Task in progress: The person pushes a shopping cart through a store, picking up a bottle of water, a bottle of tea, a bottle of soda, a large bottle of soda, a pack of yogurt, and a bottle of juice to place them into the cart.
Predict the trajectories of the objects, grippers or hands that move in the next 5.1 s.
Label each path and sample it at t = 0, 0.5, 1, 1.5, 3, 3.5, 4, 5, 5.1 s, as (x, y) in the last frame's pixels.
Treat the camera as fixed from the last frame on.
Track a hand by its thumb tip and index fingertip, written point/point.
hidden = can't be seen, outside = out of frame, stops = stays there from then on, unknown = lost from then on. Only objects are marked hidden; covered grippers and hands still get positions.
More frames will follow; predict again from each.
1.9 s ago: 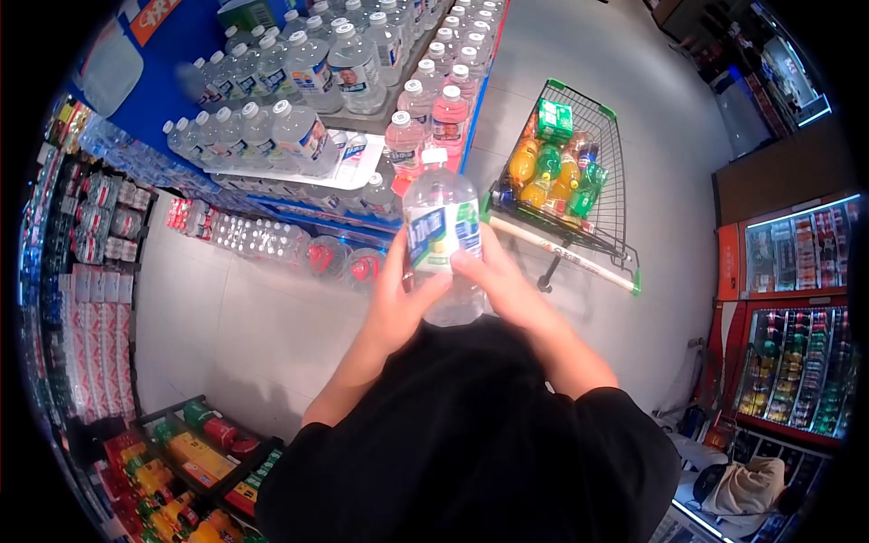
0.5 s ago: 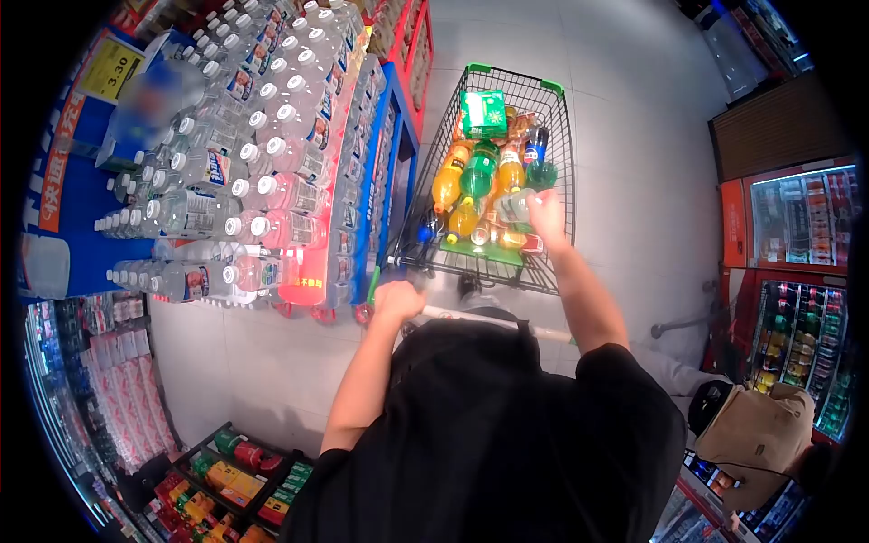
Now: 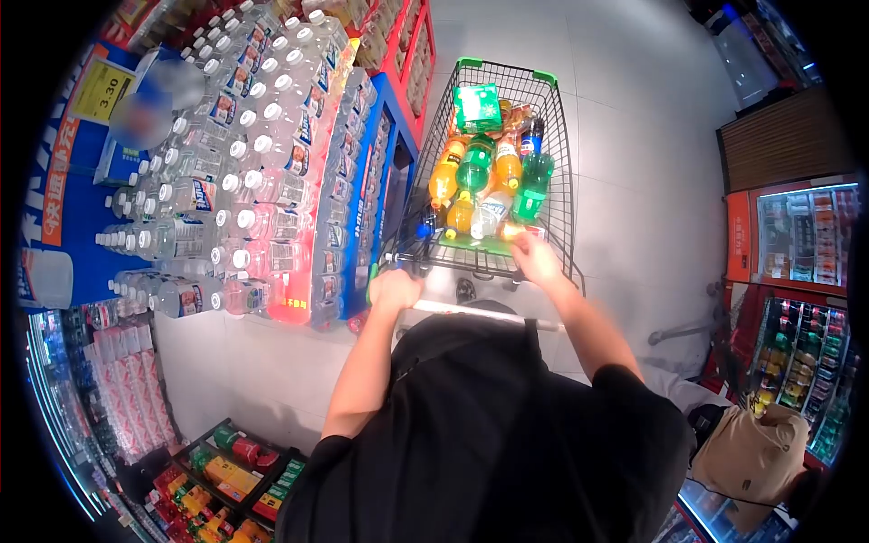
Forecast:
wire shopping cart with green trim: (489, 183) (496, 141) (494, 79) (497, 39) outside outside outside outside outside
left hand: (417, 278)/(403, 289) (416, 227)/(408, 241) (431, 156)/(417, 166) (435, 89)/(421, 101) outside/(460, 5) outside outside outside outside
right hand: (512, 247)/(516, 238) (549, 266)/(549, 263) (555, 185)/(556, 185) (537, 118)/(541, 126) (545, 11)/(547, 16) (525, 1)/(527, 7) outside outside outside

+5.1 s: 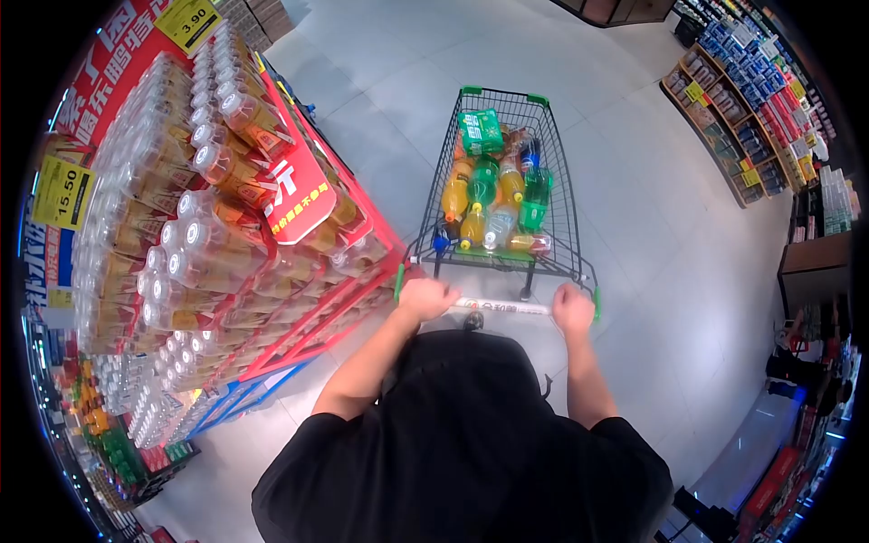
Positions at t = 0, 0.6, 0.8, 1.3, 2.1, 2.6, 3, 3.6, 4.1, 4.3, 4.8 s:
wire shopping cart with green trim: (497, 194) (472, 164) (463, 159) (451, 147) (444, 146) (445, 143) (453, 134) stops
amber tea bottle with red label: (528, 243) (528, 243) (528, 243) (492, 155) (491, 169) (476, 102) (440, 59) (377, 96) (367, 125) (324, 140) (294, 141)
left hand: (460, 290)/(441, 293) (469, 268)/(459, 264) (466, 261)/(457, 259) (462, 241)/(454, 241) (457, 243)/(450, 246) (458, 222)/(451, 211) (463, 91)/(422, 64) (392, 83)/(391, 84) (373, 146)/(305, 115) (333, 163)/(275, 151) (331, 191)/(301, 180)
right hand: (561, 287)/(561, 290) (575, 220)/(579, 223) (560, 197)/(570, 204) (507, 163)/(504, 157) (502, 175)/(500, 165) (491, 111)/(492, 127) (472, 76)/(445, 76) (435, 148)/(412, 85) (375, 163)/(363, 105) (309, 161)/(301, 129) (298, 170)/(283, 133)

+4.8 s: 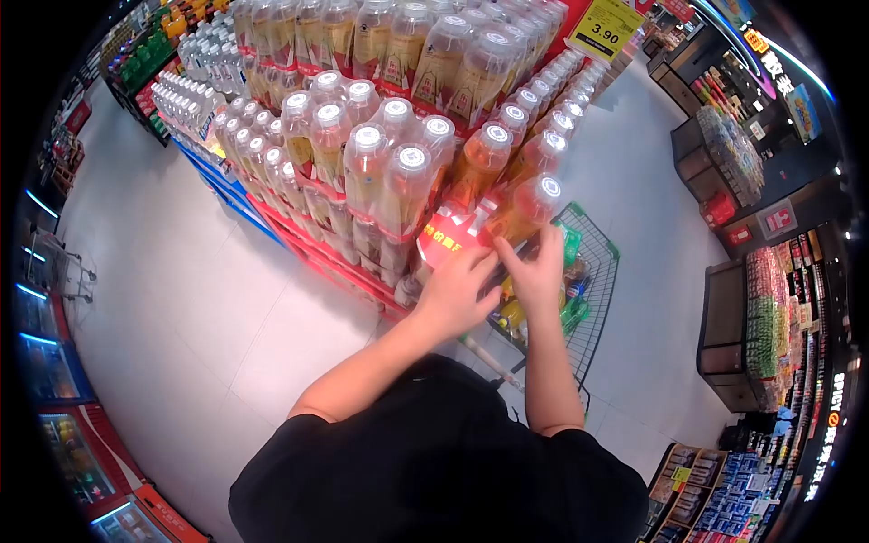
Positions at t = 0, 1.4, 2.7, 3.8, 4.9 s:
wire shopping cart with green trim: (557, 299) (564, 300) (606, 233) (611, 171) (584, 130)
amber tea bottle with red label: (524, 213) (397, 168) hidden hidden hidden
left hand: (497, 288)/(497, 253) (489, 316)/(481, 305) (563, 222)/(550, 228) (588, 174)/(586, 180) (579, 125)/(572, 134)
right hand: (503, 241)/(533, 209) (586, 399)/(598, 393) (634, 306)/(638, 305) (654, 216)/(655, 216) (632, 159)/(630, 171)

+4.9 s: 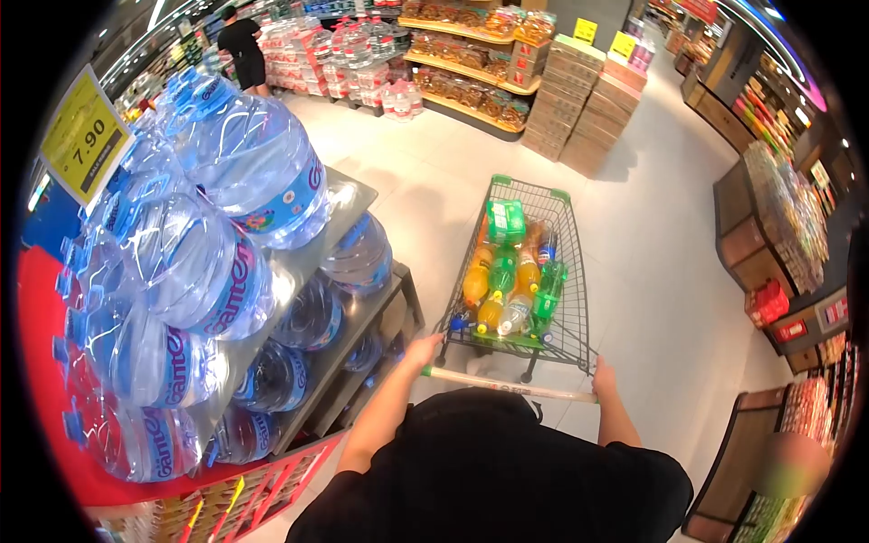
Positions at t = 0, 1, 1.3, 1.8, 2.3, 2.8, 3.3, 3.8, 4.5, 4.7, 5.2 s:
wire shopping cart with green trim: (516, 278) (487, 189) (467, 174) (421, 151) (376, 146) (344, 134) (322, 128) (306, 126) (290, 121) (287, 119) (271, 117)
left hand: (439, 332)/(434, 341) (455, 257)/(457, 277) (446, 242)/(450, 261) (420, 221)/(397, 218) (372, 201)/(361, 204) (347, 191)/(338, 194) (319, 183)/(319, 189) (293, 163)/(296, 170) (271, 156)/(273, 160) (266, 154)/(269, 159) (252, 144)/(254, 149)
right hand: (600, 351)/(594, 372) (584, 222)/(589, 242) (562, 191)/(573, 208) (512, 159)/(514, 161) (466, 144)/(467, 145) (416, 123)/(418, 124) (380, 111)/(381, 108) (364, 113)/(368, 116) (350, 114)/(351, 116) (341, 109)/(342, 111) (323, 106)/(324, 109)

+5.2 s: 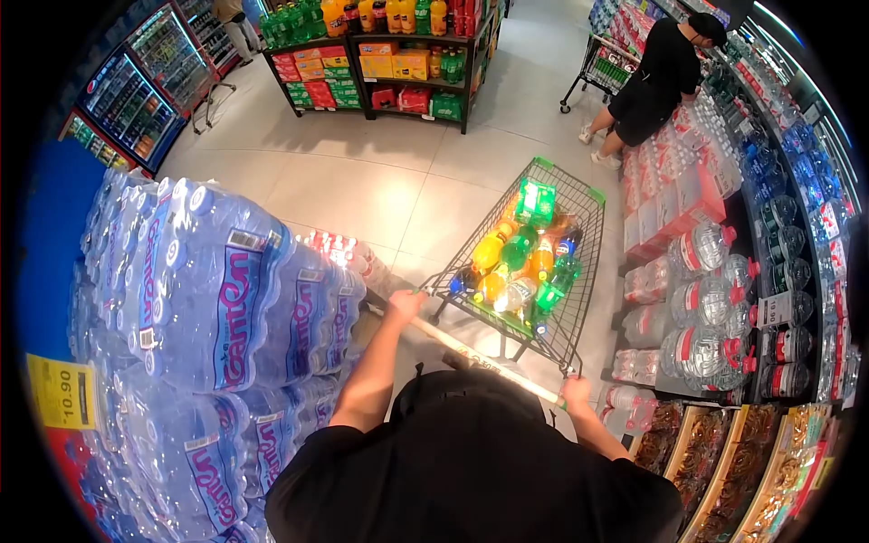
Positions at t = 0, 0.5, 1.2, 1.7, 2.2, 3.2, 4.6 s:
wire shopping cart with green trim: (524, 261) (512, 216) (489, 166) (464, 127) (430, 118) (397, 86) (391, 75)
large green Sprite bottle with yellow cap: (557, 285) (557, 285) (557, 285) (557, 285) (557, 285) (557, 285) (398, 65)
left hand: (425, 291)/(418, 298) (422, 251)/(416, 260) (430, 238)/(431, 248) (465, 202)/(452, 209) (398, 214)/(401, 224) (327, 202)/(325, 207) (280, 115)/(278, 121)
right hand: (571, 375)/(568, 374) (572, 323)/(570, 329) (578, 220)/(577, 226) (529, 167)/(549, 171) (495, 150)/(500, 149) (466, 87)/(478, 84) (392, 71)/(401, 64)

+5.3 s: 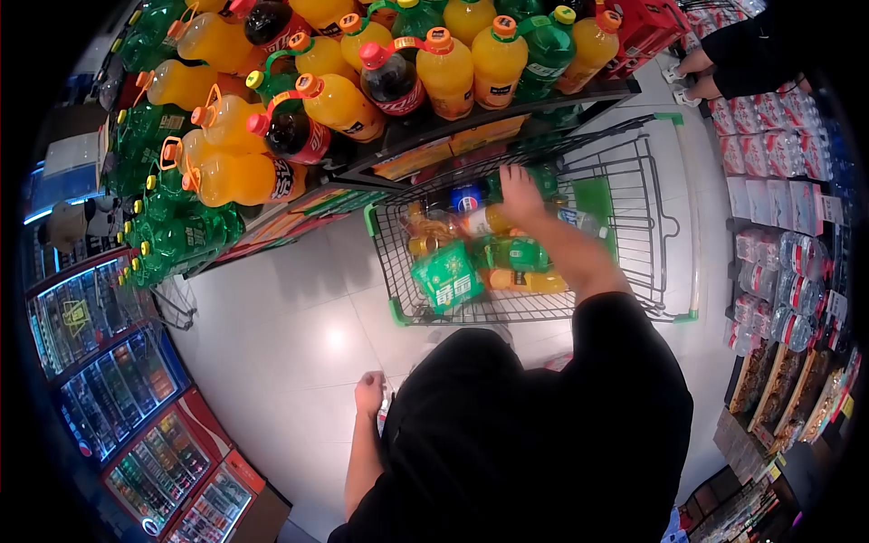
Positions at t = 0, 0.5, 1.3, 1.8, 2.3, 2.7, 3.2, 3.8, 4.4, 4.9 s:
large green Sprite bottle with yellow cap: (532, 183) (504, 289) (252, 520) outside (230, 469) (166, 334) (181, 234) (186, 222) (210, 217) (209, 215)
left hand: (378, 372)/(382, 373) (425, 273)/(453, 279) (259, 466)/(326, 420) (334, 492)/(267, 476) (305, 426)/(244, 393) (229, 327)/(190, 273) (239, 231)/(247, 230) (230, 227)/(246, 223) (238, 224)/(246, 219) (310, 286)/(320, 284)
right hand: (503, 202)/(504, 164) (501, 299)/(516, 256) (305, 505)/(333, 470) (309, 512)/(319, 488) (277, 458)/(275, 403) (207, 331)/(205, 282) (193, 245)/(192, 205) (201, 241)/(209, 193) (286, 266)/(299, 242) (412, 331)/(426, 313)

